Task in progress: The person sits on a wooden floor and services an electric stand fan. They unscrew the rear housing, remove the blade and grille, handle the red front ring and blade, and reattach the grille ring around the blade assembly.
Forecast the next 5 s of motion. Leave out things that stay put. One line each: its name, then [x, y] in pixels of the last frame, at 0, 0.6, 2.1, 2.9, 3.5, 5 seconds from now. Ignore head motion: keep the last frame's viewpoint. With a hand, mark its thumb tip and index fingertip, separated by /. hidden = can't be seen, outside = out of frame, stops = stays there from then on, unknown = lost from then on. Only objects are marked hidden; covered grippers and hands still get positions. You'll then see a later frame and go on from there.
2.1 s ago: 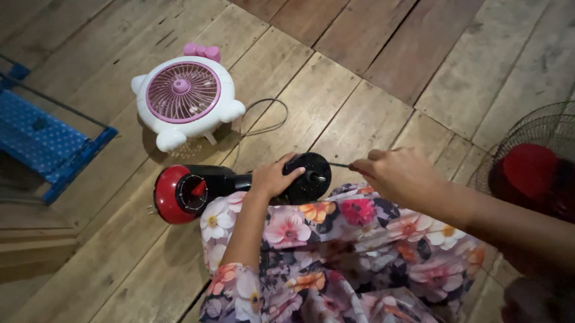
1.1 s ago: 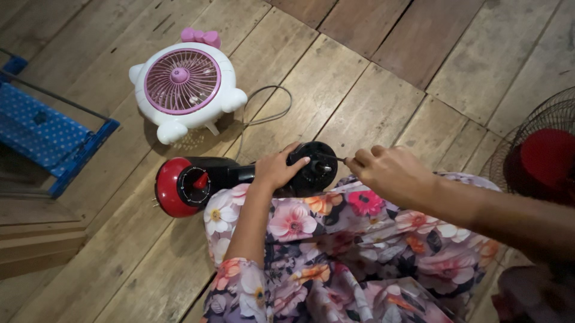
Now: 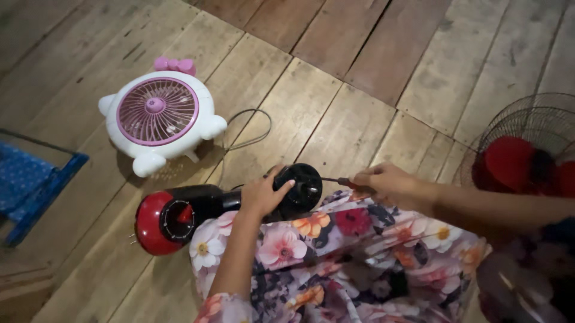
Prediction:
red-handled screwdriver: [347, 182] [338, 174] [343, 183] [334, 177] [329, 181] [341, 177]
right hand: [355, 178]/[350, 187] [354, 189]/[344, 177] [348, 179]/[346, 188] [351, 186]/[338, 173] [354, 190]/[338, 173] [353, 176]/[348, 172]

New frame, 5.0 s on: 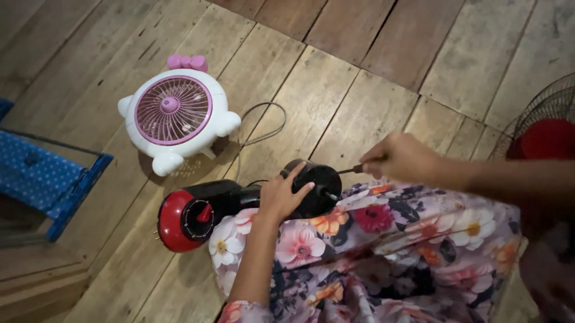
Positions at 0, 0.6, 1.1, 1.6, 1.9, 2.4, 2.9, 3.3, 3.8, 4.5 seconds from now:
black and red fan body: [248, 197] [242, 195] [237, 195] [237, 195] [239, 196] [236, 192] [235, 193] [238, 194] [234, 190] [244, 189]
red-handled screwdriver: [359, 169] [375, 171] [369, 184] [359, 187] [356, 186] [366, 181] [354, 184] [365, 181] [373, 180] [360, 192]
left hand: [312, 186]/[303, 163] [304, 177]/[294, 157] [299, 174]/[288, 155] [298, 173]/[287, 155] [300, 173]/[289, 154] [298, 170]/[287, 152] [298, 172]/[288, 154] [303, 172]/[291, 155] [297, 164]/[287, 147] [305, 164]/[293, 147]
right hand: [372, 168]/[366, 163] [393, 185]/[385, 171] [385, 205]/[372, 183] [389, 210]/[361, 190] [382, 203]/[367, 188] [372, 186]/[368, 176] [383, 193]/[379, 182] [387, 192]/[369, 180] [378, 187]/[370, 178] [386, 204]/[366, 188]

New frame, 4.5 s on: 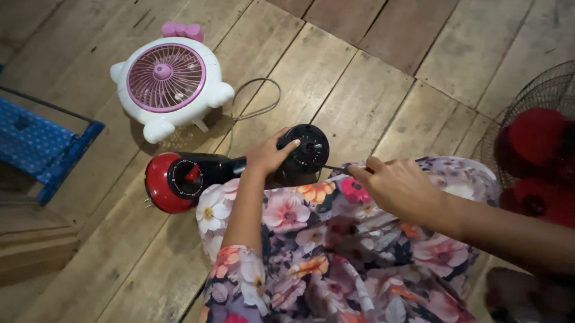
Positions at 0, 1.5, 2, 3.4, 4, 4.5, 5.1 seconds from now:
black and red fan body: [236, 167] [228, 176] [242, 173] [242, 171] stops
red-handled screwdriver: [349, 171] [356, 129] [326, 154] [328, 159] [308, 160] [307, 143] [337, 167]
left hand: [298, 144]/[287, 128] [291, 156]/[282, 140] [306, 151]/[295, 135] [295, 136]/[293, 131] [298, 136]/[297, 130] [303, 142]/[300, 136] [300, 138]/[296, 132]
right hand: [373, 183]/[355, 167] [367, 201]/[360, 184] [364, 195]/[351, 176] [355, 183]/[345, 165] [356, 182]/[357, 169] [351, 166]/[339, 160] [361, 169]/[355, 178]

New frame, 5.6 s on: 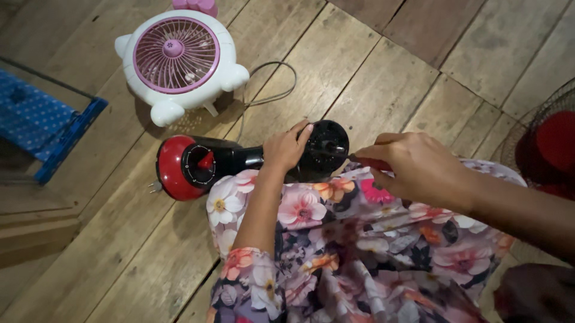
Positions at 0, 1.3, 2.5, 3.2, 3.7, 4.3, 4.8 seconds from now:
black and red fan body: [252, 158] [253, 158] [255, 157] [269, 137] [306, 70] [279, 97] [288, 94]
red-handled screwdriver: [358, 159] [356, 151] [433, 67] stops
left hand: [310, 128]/[306, 123] [312, 128]/[308, 122] [309, 130]/[302, 126] [213, 145]/[192, 133] [289, 142]/[272, 135] [317, 298]/[291, 271] outside
right hand: [376, 171]/[354, 154] [366, 158]/[359, 150] [340, 130]/[313, 152] [334, 124]/[334, 134] [334, 49]/[344, 78] [276, 91]/[290, 93] [301, 86]/[306, 76]

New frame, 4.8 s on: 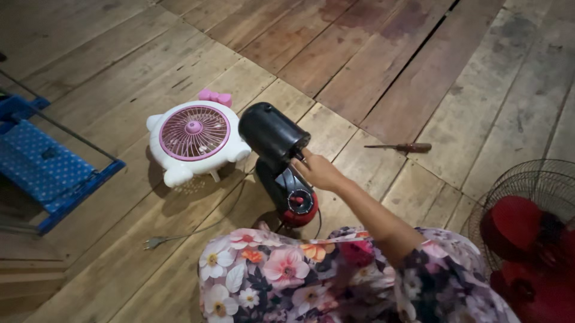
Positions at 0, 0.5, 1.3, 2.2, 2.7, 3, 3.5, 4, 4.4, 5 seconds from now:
black and red fan body: [282, 167] [288, 183] [284, 167] [262, 164] [241, 157] [244, 157] [269, 161] [287, 164] [289, 163] [291, 164]
black wire rear fan grille: hidden hidden hidden [543, 246] [529, 246] [539, 251] [489, 172] [367, 246] [375, 247] [377, 242]
black plastic lock nut: hidden hidden hidden [506, 289] [495, 285] [489, 282] [485, 321] [412, 262] [391, 321] hidden
left hand: outside [326, 201]/[314, 142] [283, 164]/[277, 129] [234, 131]/[232, 126] [213, 120]/[214, 117] [213, 122]/[212, 116] [246, 128]/[242, 123] [268, 126]/[264, 118] [275, 127]/[269, 120] [279, 128]/[273, 119]
right hand: [294, 161]/[298, 153] [308, 180]/[300, 165] [341, 167]/[345, 166] [375, 183]/[374, 172] [481, 239]/[505, 244] [505, 231]/[517, 237] [449, 180]/[461, 182] [341, 272]/[345, 251] [377, 285]/[374, 259] [359, 272]/[368, 247]

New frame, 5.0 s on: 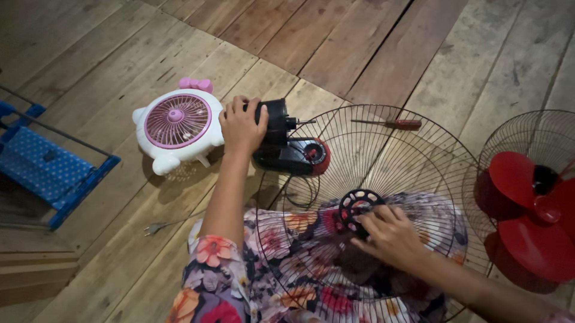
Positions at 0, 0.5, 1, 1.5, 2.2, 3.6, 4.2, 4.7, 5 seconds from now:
black and red fan body: [281, 144] [281, 144] [278, 143] [277, 142] [275, 142] [275, 141] [262, 137] [269, 137] [268, 138]
black wire rear fan grille: [362, 209] [372, 167] [331, 117] [302, 107] [280, 105] [285, 112] [261, 94] [270, 100] [273, 103]
left hand: [264, 109]/[258, 101] [260, 111]/[256, 104] [259, 110]/[256, 105] [258, 109]/[254, 104] [247, 107]/[243, 101] [252, 104]/[248, 100] [225, 99]/[219, 98] [236, 100]/[226, 96] [236, 99]/[226, 96]
right hand: [354, 241]/[361, 216] [359, 185]/[364, 183] [324, 112]/[315, 123] [297, 112]/[299, 103] [277, 137]/[305, 98] [290, 133]/[299, 117] [263, 139]/[290, 103] [271, 143]/[291, 111] [270, 150]/[288, 120]

